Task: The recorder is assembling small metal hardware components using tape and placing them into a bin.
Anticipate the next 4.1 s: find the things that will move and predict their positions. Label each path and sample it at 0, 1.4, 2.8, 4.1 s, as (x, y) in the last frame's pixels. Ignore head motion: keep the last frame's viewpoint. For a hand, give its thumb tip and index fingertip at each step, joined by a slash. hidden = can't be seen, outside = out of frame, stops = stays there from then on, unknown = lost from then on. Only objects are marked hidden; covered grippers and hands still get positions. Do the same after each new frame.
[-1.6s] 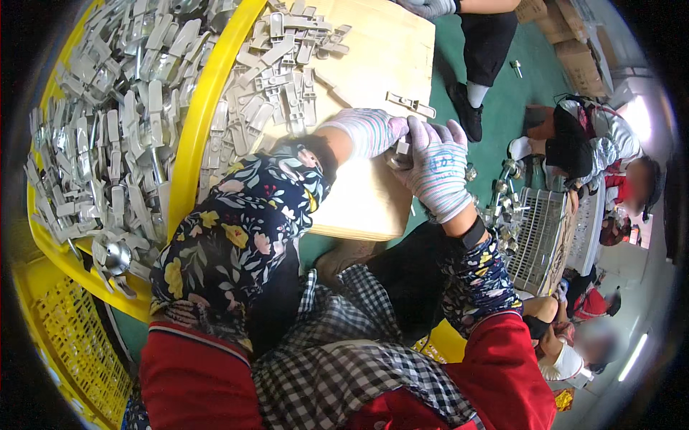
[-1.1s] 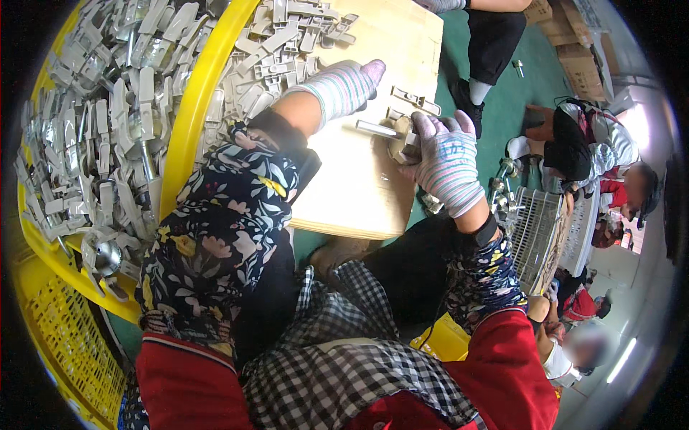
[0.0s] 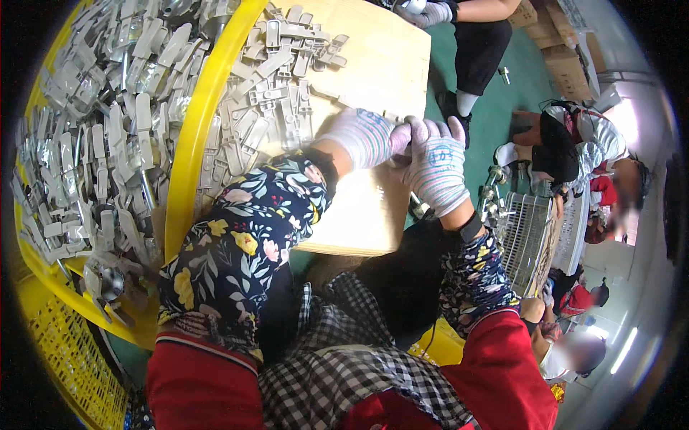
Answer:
round metal hub with shaft: (401, 158) (393, 133) hidden (402, 227)
left hand: (401, 144)/(395, 133) (387, 87)/(365, 109) (414, 44)/(395, 51) (380, 180)/(360, 180)
right hand: (397, 166)/(412, 118) (403, 162)/(399, 113) (413, 72)/(420, 49) (382, 219)/(395, 195)

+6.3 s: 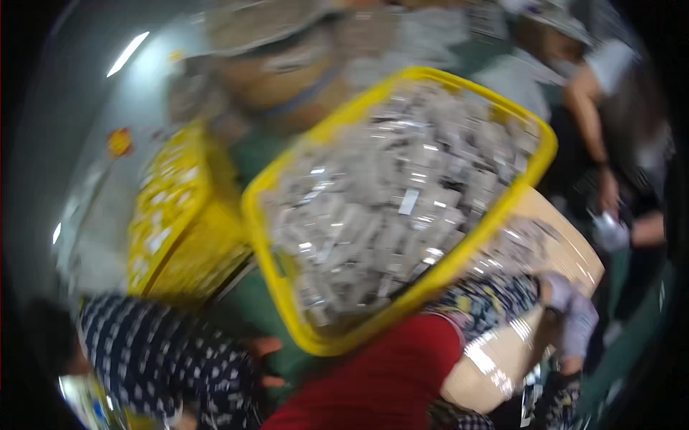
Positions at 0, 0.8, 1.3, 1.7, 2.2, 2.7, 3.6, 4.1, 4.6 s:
round metal hub with shaft: hidden (542, 284) (555, 271) (554, 273) (522, 358) (495, 389) outside (503, 398) outside
left hand: (566, 292)/(556, 294) (547, 252)/(532, 254) (569, 242)/(554, 244) (565, 245)/(552, 244) (495, 361)/(505, 341) (452, 401)/(459, 407) outside (460, 418)/(465, 407) outside
right hand: (551, 302)/(561, 286) (540, 286)/(548, 269) (557, 276)/(566, 258) (554, 278)/(563, 264) (581, 355)/(566, 323) outside/(509, 413) outside outside/(516, 414) outside

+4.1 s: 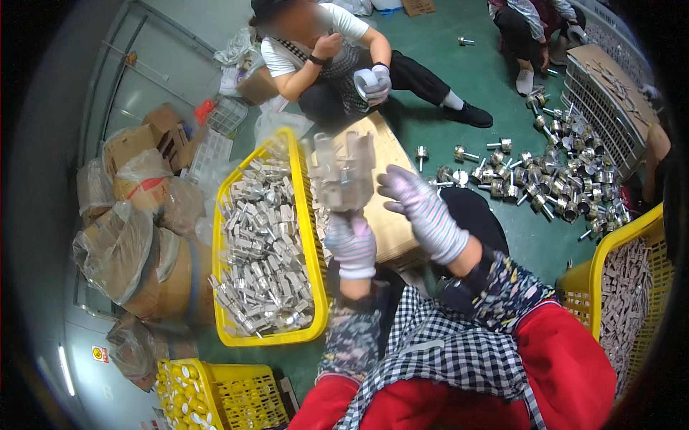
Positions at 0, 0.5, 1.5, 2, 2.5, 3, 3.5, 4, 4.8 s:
round metal hub with shaft: (343, 177) (381, 187) (372, 189) (374, 203) (268, 194) hidden hidden hidden hidden
left hand: (357, 208)/(352, 204) (361, 239)/(390, 208) (374, 222)/(400, 221) (377, 227)/(401, 230) (285, 205)/(289, 206) (312, 198)/(306, 199) (331, 154)/(348, 164) (324, 126)/(337, 130) (313, 107)/(340, 111)
right hand: (389, 185)/(387, 171) (389, 223)/(360, 181) (388, 207)/(377, 190) (391, 189)/(368, 203) (400, 203)/(400, 203) (411, 226)/(412, 218) (466, 222)/(461, 207) (483, 210)/(480, 204) (475, 204)/(476, 202)

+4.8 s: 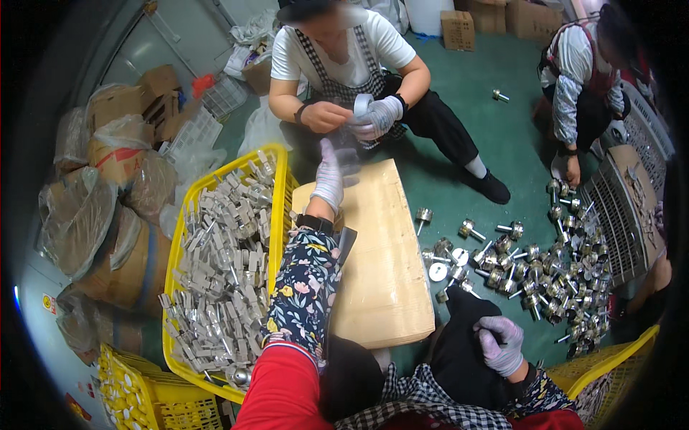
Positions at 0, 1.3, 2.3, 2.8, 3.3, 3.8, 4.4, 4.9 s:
strip of clear tape: (342, 145) (335, 164) (375, 190) (390, 251) hidden hidden hidden hidden
grey plastic clip: hidden hidden hidden hidden hidden (361, 293) (417, 297) (413, 302)
left hand: (322, 139)/(353, 151) (345, 167)/(362, 172) (386, 198)/(391, 208) (405, 313)/(411, 320) (378, 329)/(377, 323) (421, 325)/(421, 325) (416, 324)/(420, 331) (415, 326)/(421, 332)
right hand: (482, 331)/(482, 326) (479, 335)/(478, 334) (485, 334)/(485, 324) (429, 337)/(431, 321) (323, 294)/(334, 282) (376, 297)/(380, 288) (431, 296)/(431, 292) (424, 301)/(425, 297)

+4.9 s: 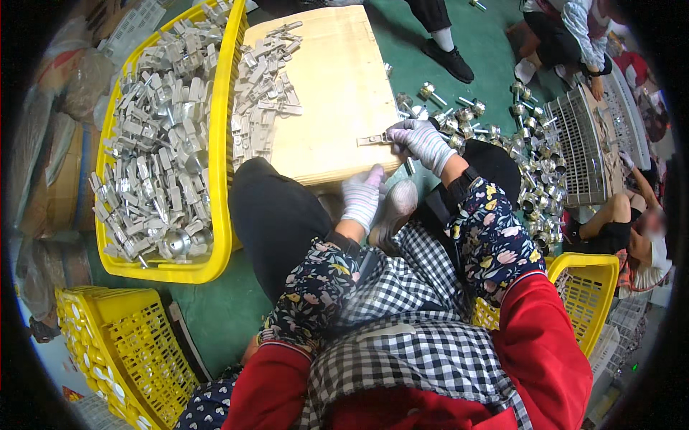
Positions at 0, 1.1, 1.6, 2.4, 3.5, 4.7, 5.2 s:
grey plastic clip: hidden hidden hidden (372, 89) (373, 124) hidden hidden
left hand: (379, 166)/(384, 178) (383, 165)/(386, 174) (373, 174)/(380, 170) (387, 168)/(388, 176) (380, 168)/(383, 179) (397, 153)/(399, 159) (392, 152)/(397, 151)
right hand: (391, 135)/(389, 135) (395, 136)/(411, 130) (305, 129)/(308, 117) (384, 92)/(385, 90) (386, 120)/(389, 121) (297, 108)/(289, 106) (344, 135)/(337, 128)

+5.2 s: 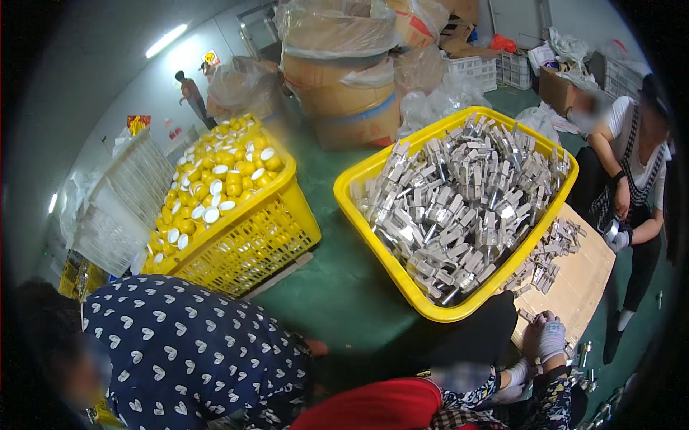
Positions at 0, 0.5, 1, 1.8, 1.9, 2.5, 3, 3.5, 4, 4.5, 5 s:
grey plastic clip: (530, 317) (566, 323) (565, 325) (562, 327) (563, 329) hidden hidden (567, 330) stops
grey plastic clip: hidden hidden (504, 284) (504, 284) (504, 284) (504, 284) (528, 291) (525, 288) (568, 316) stops
left hand: (532, 363)/(534, 365) (525, 380)/(525, 380) (533, 365)/(523, 374) (533, 368)/(524, 375) (534, 368)/(524, 375) (526, 371)/(526, 372) (516, 377)/(525, 374) (518, 361)/(520, 363) (530, 369)/(523, 375) stops
right hand: (538, 327)/(540, 319) (576, 326)/(576, 325) (573, 331)/(572, 331) (570, 333)/(570, 332) (571, 333)/(571, 332) (546, 305)/(547, 301) (534, 303)/(533, 300) (532, 303)/(535, 303) (578, 322)/(577, 322) stops

